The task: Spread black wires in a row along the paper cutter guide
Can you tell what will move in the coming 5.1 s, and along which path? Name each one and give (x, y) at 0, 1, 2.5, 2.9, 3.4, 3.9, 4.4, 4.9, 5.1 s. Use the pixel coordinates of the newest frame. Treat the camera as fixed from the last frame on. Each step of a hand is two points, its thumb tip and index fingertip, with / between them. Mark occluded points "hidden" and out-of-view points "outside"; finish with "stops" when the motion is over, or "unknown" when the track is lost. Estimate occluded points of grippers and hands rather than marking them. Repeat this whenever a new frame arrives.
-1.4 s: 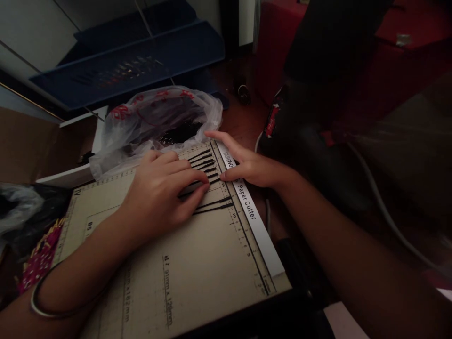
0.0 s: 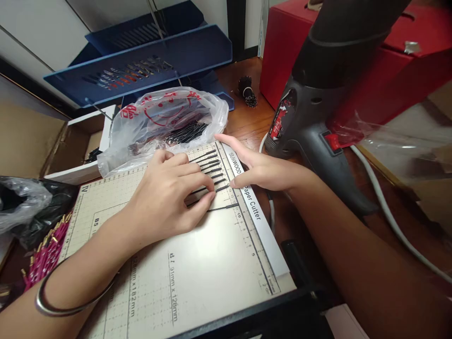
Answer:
short black wire: (218, 209) (218, 209) (214, 204) (212, 201) stops
left hand: (214, 193)/(211, 196) (215, 189)/(214, 193) (219, 201)/(217, 206) (217, 198)/(213, 202) stops

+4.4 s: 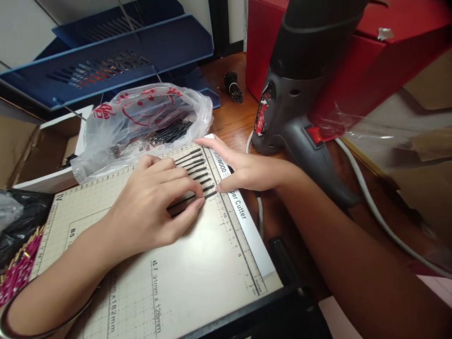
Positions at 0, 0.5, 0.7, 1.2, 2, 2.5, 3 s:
left hand: (200, 200)/(199, 202) (201, 200)/(201, 202) (201, 200)/(200, 203) (202, 200)/(200, 201) (202, 201)/(200, 201) (194, 191)/(193, 191) (189, 177)/(190, 180)
right hand: (220, 190)/(194, 141) (218, 193)/(194, 141) (219, 192)/(194, 140) (218, 188)/(194, 141) (217, 186)/(195, 141) (214, 183)/(194, 142) (211, 168)/(197, 137)

